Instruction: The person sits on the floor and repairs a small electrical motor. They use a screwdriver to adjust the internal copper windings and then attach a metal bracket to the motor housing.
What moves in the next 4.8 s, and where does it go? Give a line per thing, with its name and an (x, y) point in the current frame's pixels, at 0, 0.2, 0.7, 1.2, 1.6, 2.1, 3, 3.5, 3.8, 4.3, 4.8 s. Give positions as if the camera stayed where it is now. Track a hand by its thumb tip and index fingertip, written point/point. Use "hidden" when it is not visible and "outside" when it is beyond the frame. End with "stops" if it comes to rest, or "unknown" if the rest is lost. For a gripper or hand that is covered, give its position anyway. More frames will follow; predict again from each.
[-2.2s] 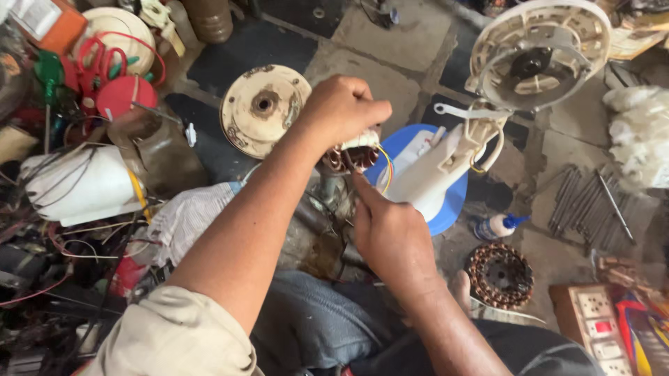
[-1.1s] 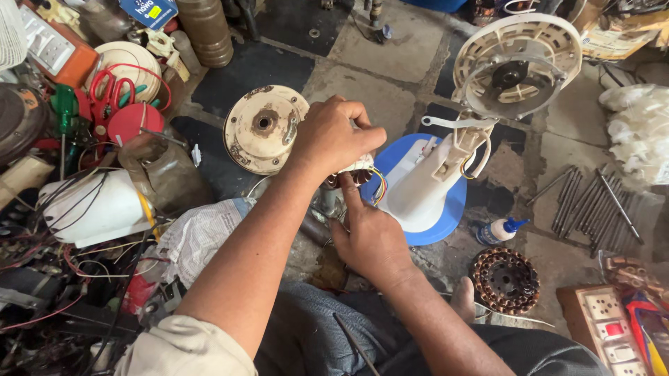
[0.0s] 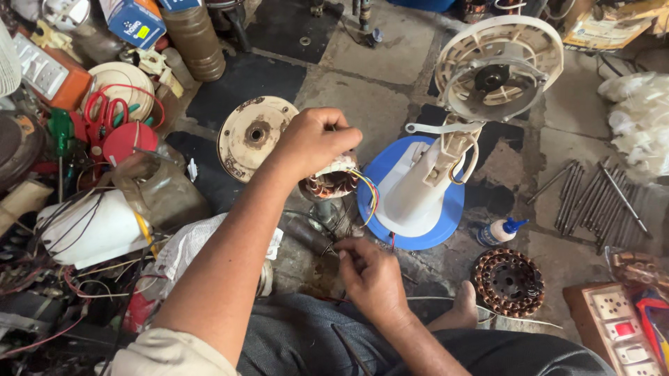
copper-wound motor stator with colored leads: (331, 178) (336, 180) (352, 210) (344, 235) (335, 251) (334, 258) (307, 269) (315, 273) (319, 279) (266, 221) (260, 181)
left hand: (356, 137)/(344, 143) (355, 138)/(341, 141) (357, 170)/(346, 171) (361, 199)/(339, 190) (353, 218)/(331, 212) (356, 209)/(329, 216) (292, 205)/(283, 220) (307, 216)/(291, 232) (295, 213)/(293, 224) (205, 203)/(258, 179) (195, 178)/(251, 149)
right hand: (344, 256)/(340, 249) (340, 262)/(335, 253) (341, 246)/(334, 229) (330, 248)/(314, 244) (338, 275)/(312, 275) (331, 280)/(303, 279) (331, 299)/(315, 284) (335, 330)/(326, 286) (324, 325)/(329, 293) (349, 296)/(350, 278) (422, 282)/(424, 257)

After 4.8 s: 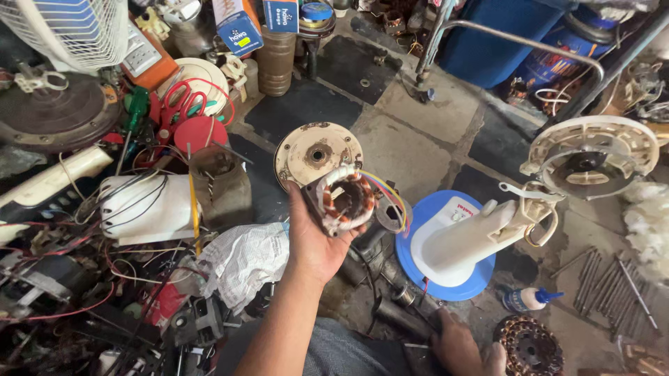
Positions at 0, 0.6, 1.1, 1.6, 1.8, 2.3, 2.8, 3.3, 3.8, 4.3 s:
copper-wound motor stator with colored leads: (341, 202) (345, 220) (359, 225) (363, 231) (366, 233) (369, 228) (374, 235) (375, 236) (342, 225) (313, 225)
metal rotor with shaft: (406, 296) (413, 289) (443, 264) (375, 250) (374, 252) (375, 246) (386, 251) (387, 252) (423, 264) (442, 308)
left hand: (286, 184)/(339, 171) (292, 191)/(348, 184) (315, 198)/(360, 193) (318, 206)/(363, 198) (321, 206)/(365, 198) (324, 206)/(362, 196) (336, 207)/(380, 205) (336, 208)/(381, 205) (300, 195)/(356, 198) (265, 190)/(329, 178)
right hand: (433, 336)/(438, 310) (452, 304)/(445, 299) (561, 327)/(554, 309) (438, 283)/(439, 269) (425, 287)/(426, 274) (422, 277)/(424, 267) (434, 273)/(435, 262) (429, 277)/(431, 266) (536, 335)/(546, 322) (505, 322)/(487, 321)

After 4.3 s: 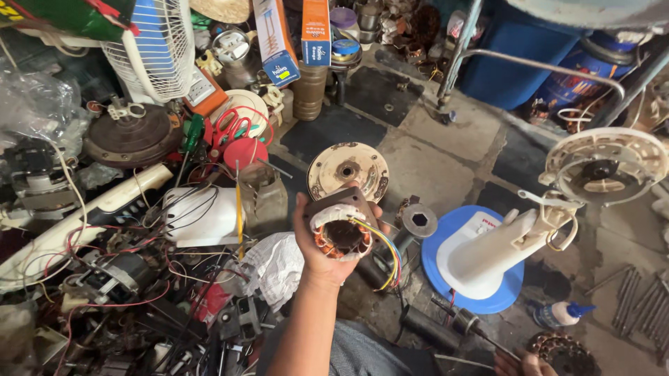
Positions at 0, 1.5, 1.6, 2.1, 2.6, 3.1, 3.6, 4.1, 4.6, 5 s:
copper-wound motor stator with colored leads: (340, 226) (345, 210) (348, 210) (356, 215) (361, 212) (361, 215) (362, 220) (365, 222) (353, 230) (352, 234)
metal rotor with shaft: (465, 323) hidden (455, 308) stops
left hand: (298, 195)/(354, 184) (296, 209)/(327, 179) (300, 209)/(330, 182) (307, 214)/(349, 205) (310, 204)/(358, 187) (315, 215)/(343, 187) (315, 204)/(364, 194) (326, 201)/(380, 202) (310, 204)/(371, 192) (305, 204)/(365, 194)
right hand: (531, 337)/(512, 337) (412, 321)/(420, 286) (384, 297)/(398, 249) (350, 277)/(365, 218) (352, 283)/(377, 219) (351, 304)/(386, 236) (475, 235)/(483, 212) (474, 290)/(468, 278) (482, 373)/(483, 360) (471, 374)/(474, 360)

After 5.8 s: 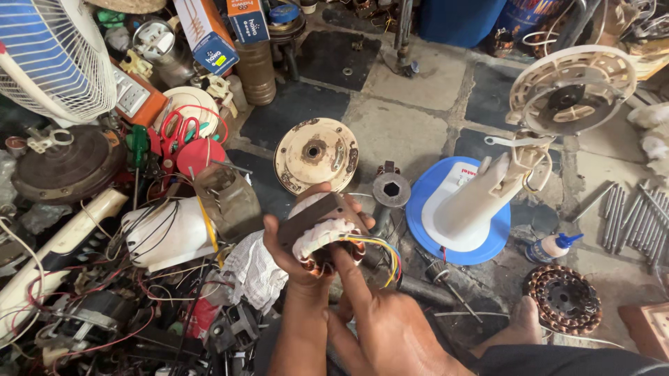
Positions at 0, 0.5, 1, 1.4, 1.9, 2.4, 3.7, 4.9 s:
copper-wound motor stator with colored leads: (324, 233) (325, 234) (326, 231) (320, 229) (321, 236) (329, 238) (364, 239) (362, 225)
left hand: (262, 216)/(327, 183) (262, 218)/(326, 185) (260, 221)/(327, 181) (261, 223)/(315, 182) (263, 230)/(315, 187) (284, 235)/(332, 191) (322, 235)/(359, 196) (342, 211)/(334, 205)
right hand: (335, 317)/(342, 244) (324, 321)/(328, 251) (344, 301)/(340, 239) (347, 340)/(339, 298) (349, 347)/(339, 321) (356, 328)/(355, 304) (387, 259)/(365, 264) (448, 344)/(441, 315)

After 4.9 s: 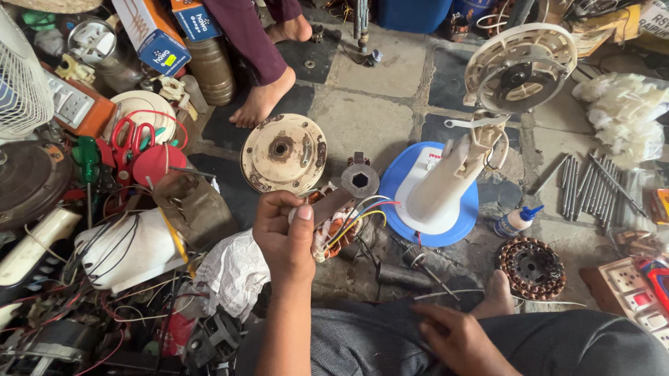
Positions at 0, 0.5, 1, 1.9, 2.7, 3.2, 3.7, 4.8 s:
copper-wound motor stator with colored leads: (327, 221) (327, 221) (323, 221) (294, 214) (297, 226) (301, 232) (355, 245) (324, 233)
left hand: (306, 209)/(297, 204) (306, 208)/(295, 203) (289, 198)/(289, 197) (255, 197)/(274, 194) (251, 208)/(276, 190) (255, 216)/(270, 205) (319, 215)/(334, 206) (278, 223)/(316, 208)
right hand: (422, 326)/(413, 300) (417, 327)/(409, 309) (418, 317)/(413, 306) (419, 317)/(413, 307) (419, 318)/(414, 308) (420, 318)/(415, 308) (392, 306)/(406, 245) (442, 280)/(449, 265)

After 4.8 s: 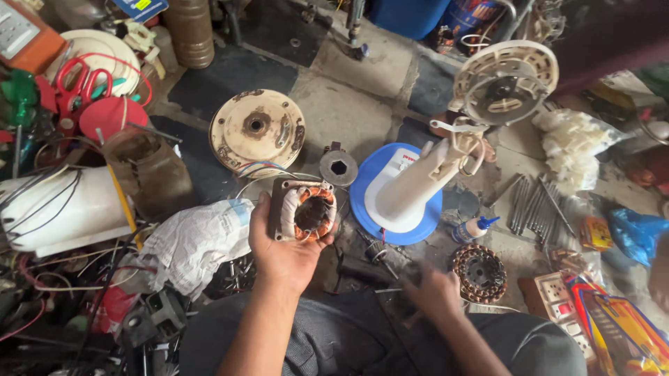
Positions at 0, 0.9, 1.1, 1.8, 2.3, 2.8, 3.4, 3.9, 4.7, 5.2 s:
copper-wound motor stator with colored leads: (306, 212) (319, 213) (322, 216) (328, 216) (329, 215) (311, 208) (412, 312) (436, 337) (433, 330) (434, 328)
metal rotor with shaft: (376, 253) (378, 233) (342, 227) (337, 229) (337, 228) (410, 292) outside stops
left hand: (259, 195)/(301, 186) (279, 198)/(317, 190) (286, 199)/(322, 192) (293, 201)/(331, 195) (289, 202)/(325, 198) (277, 197)/(324, 191) (396, 254)/(424, 303) (422, 335)/(417, 285) (437, 344)/(415, 277) (420, 369)/(423, 264)
right hand: (404, 277)/(412, 264) (482, 260)/(481, 248) (425, 249)/(425, 238) (413, 243)/(414, 233) (403, 251)/(402, 240) (484, 312)/(496, 292) (429, 312)/(408, 258) (458, 345)/(420, 298) (449, 338)/(426, 288) (446, 321)/(416, 266)

